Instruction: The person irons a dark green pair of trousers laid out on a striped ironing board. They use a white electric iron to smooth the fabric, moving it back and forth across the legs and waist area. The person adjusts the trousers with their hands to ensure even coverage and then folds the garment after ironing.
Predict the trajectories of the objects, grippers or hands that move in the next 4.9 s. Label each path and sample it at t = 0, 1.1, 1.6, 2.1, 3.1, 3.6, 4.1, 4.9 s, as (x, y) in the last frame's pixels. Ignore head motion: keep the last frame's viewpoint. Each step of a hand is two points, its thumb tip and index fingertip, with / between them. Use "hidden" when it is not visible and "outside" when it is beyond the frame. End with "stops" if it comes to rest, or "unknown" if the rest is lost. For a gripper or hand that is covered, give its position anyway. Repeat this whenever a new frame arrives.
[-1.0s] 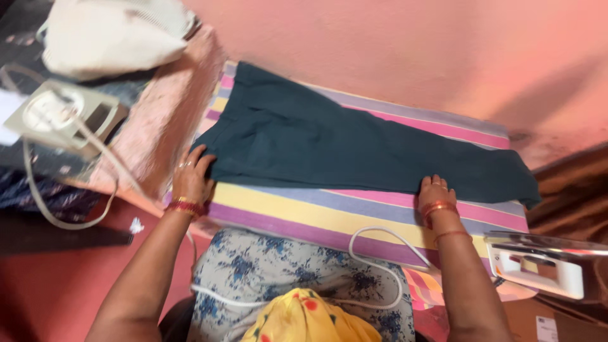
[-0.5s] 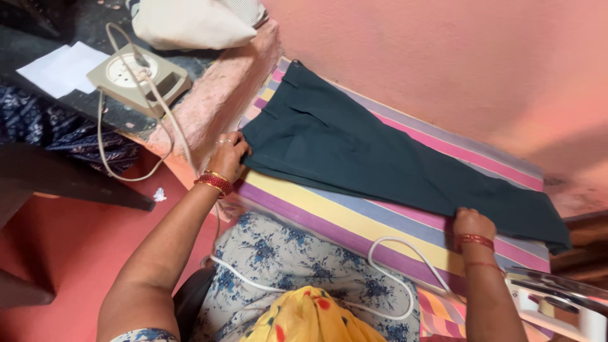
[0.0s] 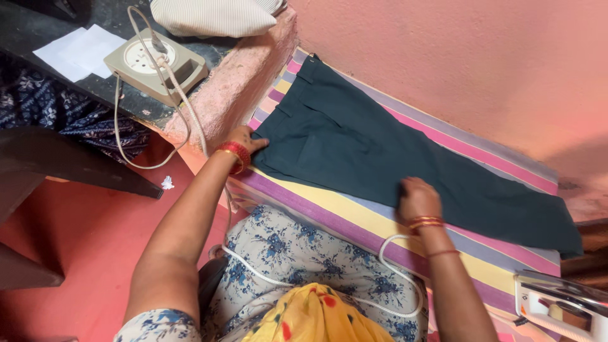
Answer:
left hand: (265, 139)/(251, 130) (284, 157)/(277, 145) (268, 135)/(249, 116) (262, 119)/(265, 114) (266, 134)/(253, 130) (285, 139)/(284, 120) (311, 154)/(305, 126) (300, 137)/(290, 119)
right hand: (408, 193)/(403, 184) (290, 121)/(288, 117) (278, 159)/(274, 146) (288, 177)/(303, 161) (361, 199)/(359, 196) (359, 191)/(354, 185) (331, 188)/(342, 163) (316, 158)/(331, 137)

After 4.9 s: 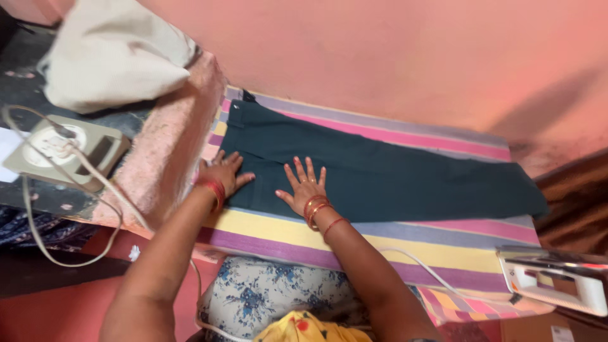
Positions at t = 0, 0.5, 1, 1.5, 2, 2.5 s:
left hand: (253, 174)/(239, 157) (270, 117)/(275, 110) (257, 120)/(252, 110) (249, 130)/(255, 127) (245, 114)/(244, 106) (254, 124)/(248, 125)
right hand: (276, 191)/(286, 164) (279, 192)/(288, 170) (280, 193)/(290, 171) (281, 194)/(291, 173) stops

